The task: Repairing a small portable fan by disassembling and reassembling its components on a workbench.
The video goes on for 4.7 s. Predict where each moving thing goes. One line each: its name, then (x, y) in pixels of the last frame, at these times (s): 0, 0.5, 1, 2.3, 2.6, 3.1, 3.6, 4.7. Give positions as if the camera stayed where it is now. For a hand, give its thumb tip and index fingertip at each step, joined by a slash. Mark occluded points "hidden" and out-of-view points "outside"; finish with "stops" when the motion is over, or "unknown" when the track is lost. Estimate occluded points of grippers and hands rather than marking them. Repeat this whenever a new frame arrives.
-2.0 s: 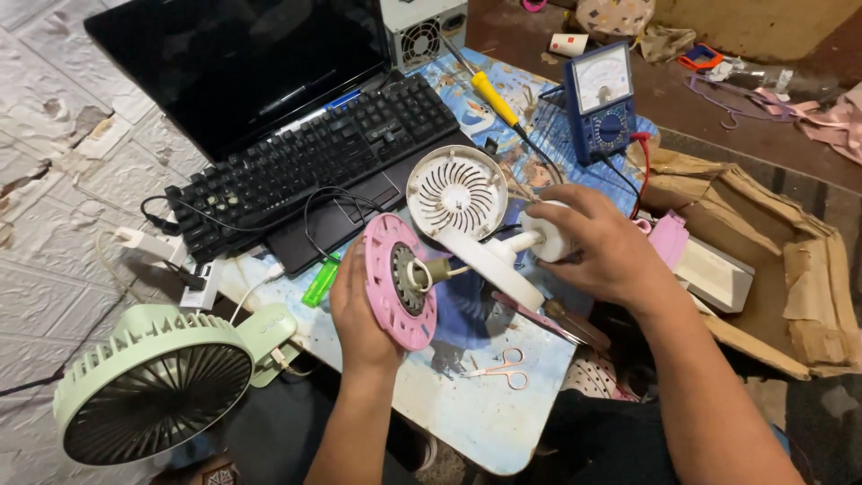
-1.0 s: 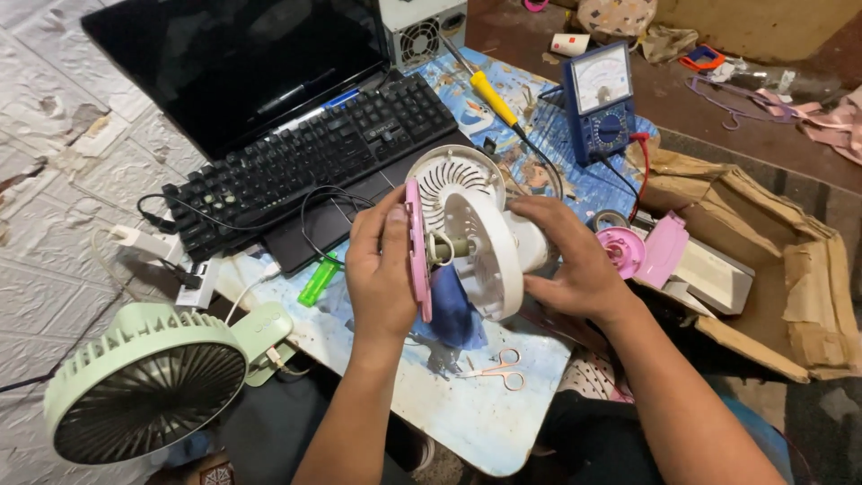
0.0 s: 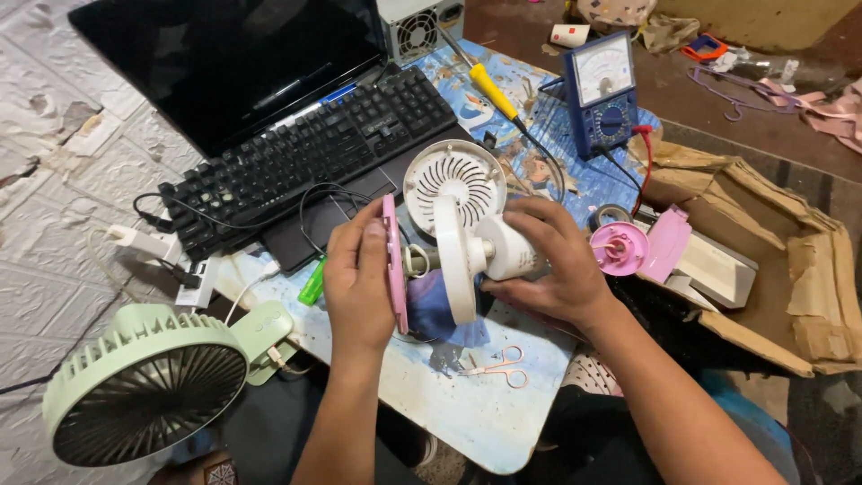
white fan grille with motor housing: (471, 256) (471, 253) (463, 255) (450, 241) (456, 237) (454, 242) (449, 245) (458, 263)
pink round motor plate: (395, 264) (404, 265) (407, 261) (418, 249) (442, 247) (422, 258) (408, 254) (389, 249)
left hand: (376, 227)/(383, 202) (394, 229)/(392, 199) (384, 226)/(389, 200) (374, 223)/(373, 197) (396, 224)/(387, 195) (385, 230)/(384, 206) (374, 221)/(373, 198) (423, 298)/(394, 242)
right hand: (485, 281)/(506, 211) (488, 279)/(509, 216) (479, 313)/(486, 216) (466, 332)/(475, 201) (449, 324)/(490, 193) (470, 287)/(473, 208) (483, 273)/(470, 213) (519, 276)/(495, 235)

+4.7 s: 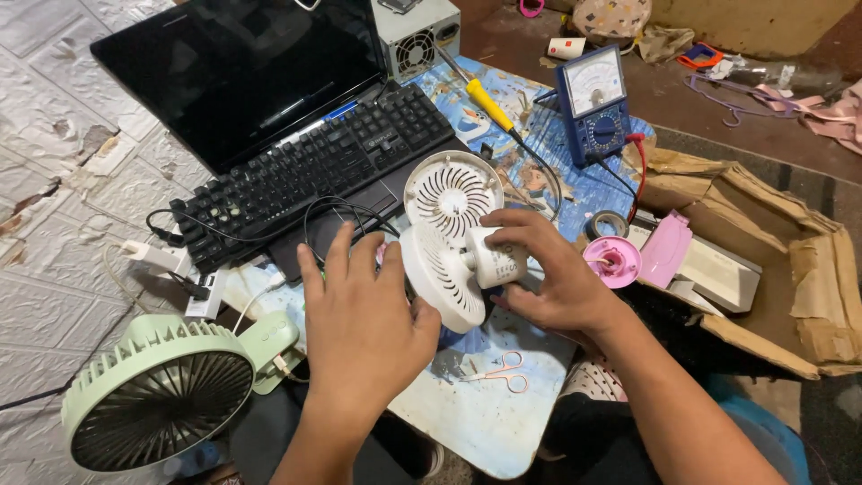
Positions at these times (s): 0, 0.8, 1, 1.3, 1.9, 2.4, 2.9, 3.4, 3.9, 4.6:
white fan grille with motor housing: (455, 271) (463, 259) (464, 257) (468, 262) (463, 256) (457, 256) (447, 250) (463, 255) (469, 256) (478, 252)
pink round motor plate: (384, 256) (421, 321) stops
small pink round cap with wires: (610, 261) (610, 261) (610, 261) (610, 261) (610, 261) (604, 260) (527, 191) (567, 223) stops
left hand: (421, 305)/(393, 252) (438, 314)/(458, 230) (426, 303)/(445, 251) (434, 288)/(426, 287) (431, 272)/(418, 268) (416, 271)/(410, 278) (424, 259)/(406, 267) (434, 266)/(413, 260) (434, 261)/(423, 257) (444, 271)/(435, 265)
right hand: (514, 283)/(489, 243) (512, 287)/(479, 243) (511, 285)/(481, 243) (509, 284)/(484, 245) (492, 272)/(501, 211) (617, 254)/(615, 250) (537, 200)/(541, 186) (490, 282)/(503, 224) (511, 272)/(493, 238) (489, 235)/(499, 215)

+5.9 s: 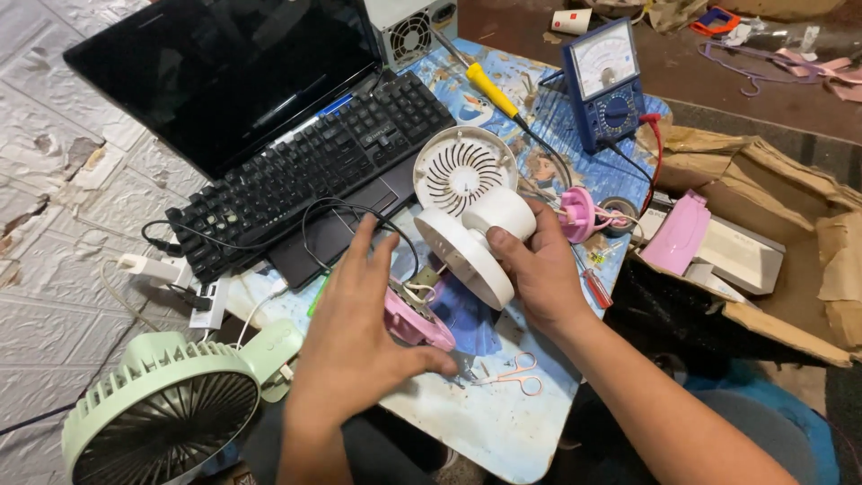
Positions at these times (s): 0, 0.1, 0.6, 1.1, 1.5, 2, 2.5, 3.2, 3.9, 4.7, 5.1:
white fan grille with motor housing: (475, 247) (472, 246) (476, 250) (474, 252) (474, 253) (473, 251) (462, 265) (455, 257) stops
left hand: (467, 372)/(392, 234) (467, 366)/(361, 233) (468, 350)/(397, 243) (465, 349)/(396, 239) (462, 350)/(394, 240) (459, 350)/(392, 239) (465, 350)/(391, 241) (467, 330)/(402, 233) (467, 322)/(398, 233) (470, 323)/(405, 242) (475, 321)/(408, 240)
right hand: (494, 231)/(511, 203) (494, 231)/(511, 204) (495, 232)/(509, 203) (490, 240)/(505, 205) (491, 243)/(506, 205) (497, 243)/(508, 203) (488, 250)/(499, 206) (478, 300)/(485, 197) (510, 227)/(497, 206) (494, 224)/(487, 208) (499, 224)/(489, 211)

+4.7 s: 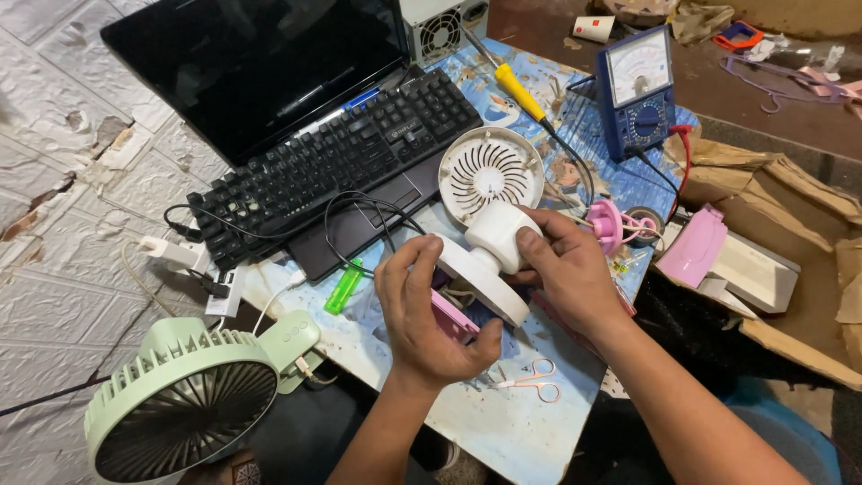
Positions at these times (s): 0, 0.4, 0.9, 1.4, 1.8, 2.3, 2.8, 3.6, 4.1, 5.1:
white fan grille with motor housing: (485, 265) (485, 265) (486, 268) (487, 262) (484, 260) (479, 257) (485, 263) (485, 260) (485, 253) (516, 247)
pink round motor plate: (453, 314) (455, 316) (456, 319) (457, 311) (446, 306) (454, 310) (460, 321) (467, 332) (465, 327) (489, 326)
left hand: (503, 328)/(441, 243) (508, 326)/(443, 241) (507, 330)/(444, 246) (505, 325)/(443, 238) (495, 317)/(428, 233) (510, 318)/(440, 290) (514, 337)/(448, 299) (479, 310)/(454, 315) (461, 291)/(459, 295) (495, 293)/(498, 292)
right hand: (524, 229)/(515, 212) (528, 229)/(516, 215) (524, 231)/(513, 218) (532, 225)/(520, 212) (536, 233)/(530, 208) (544, 373)/(544, 366) (526, 366)/(541, 355) (529, 343)/(515, 331) (520, 350)/(528, 346) (545, 340)/(542, 333)

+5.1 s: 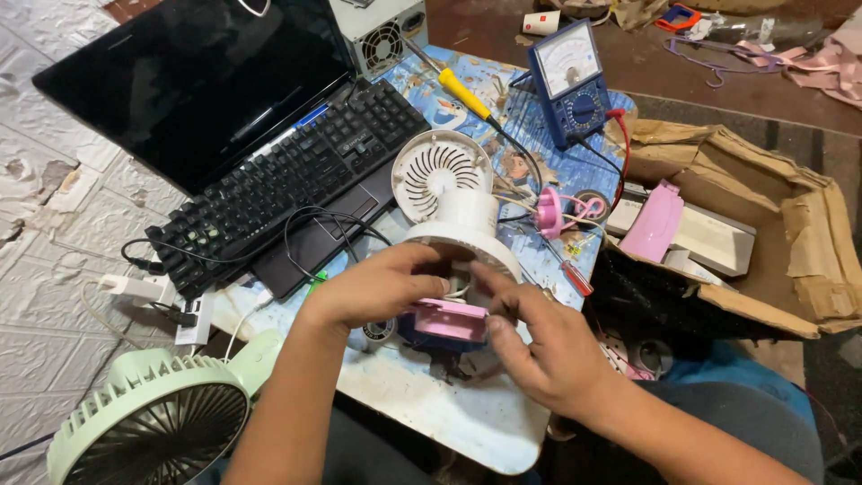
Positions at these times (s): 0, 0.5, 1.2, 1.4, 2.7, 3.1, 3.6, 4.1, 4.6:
white fan grille with motor housing: (462, 240) (477, 248) (463, 238) (462, 238) (452, 225) (451, 224) (451, 224) (451, 234) (446, 242)
pink round motor plate: (448, 318) (471, 330) (466, 327) (462, 327) (452, 320) stops
left hand: (449, 286)/(455, 284) (461, 311)/(484, 277) (459, 299)/(482, 269) (457, 300)/(478, 272) (459, 284)/(487, 258) (461, 285)/(487, 265) (463, 280)/(485, 265) (463, 282)/(482, 261) (442, 288)/(462, 280)
right hand: (494, 323)/(494, 317) (505, 310)/(500, 290) (489, 271)/(498, 285) (482, 276)/(493, 291) (454, 272)/(463, 270) (455, 272)/(459, 269) (460, 269)/(465, 267) (460, 278)/(470, 275) (559, 331)/(582, 297)

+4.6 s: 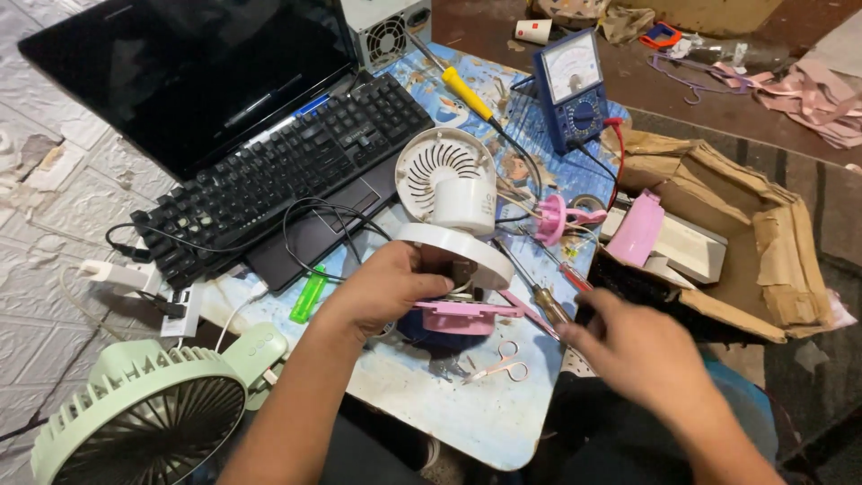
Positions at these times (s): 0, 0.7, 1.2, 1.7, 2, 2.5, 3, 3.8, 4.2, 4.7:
white fan grille with motor housing: (457, 240) (459, 237) (457, 234) (458, 232) (460, 235) (463, 226) (470, 227) stops
pink round motor plate: (462, 315) (465, 308) (460, 310) (461, 305) (461, 307) (453, 285) (466, 283) stops
screwdriver with amber handle: (537, 290) (645, 275) (556, 272) (554, 267) (611, 259) (566, 274) (578, 267) (600, 280) (551, 287) (569, 290)
left hand: (450, 286)/(468, 279) (457, 287)/(479, 265) (460, 292)/(476, 270) (461, 290)/(483, 265) (461, 278)/(479, 265) (427, 252)/(453, 249) (386, 243)/(392, 224) (471, 280)/(466, 276) (493, 283)/(485, 282) (494, 293)/(537, 292)
right hand: (562, 332)/(582, 299) (740, 274)/(718, 255) (611, 285)/(626, 251) (616, 270)/(630, 237) (717, 231)/(713, 200) (640, 218)/(615, 215) (661, 221)/(639, 217) (675, 268)/(677, 261) (636, 288)/(638, 278) (650, 275)/(642, 264)

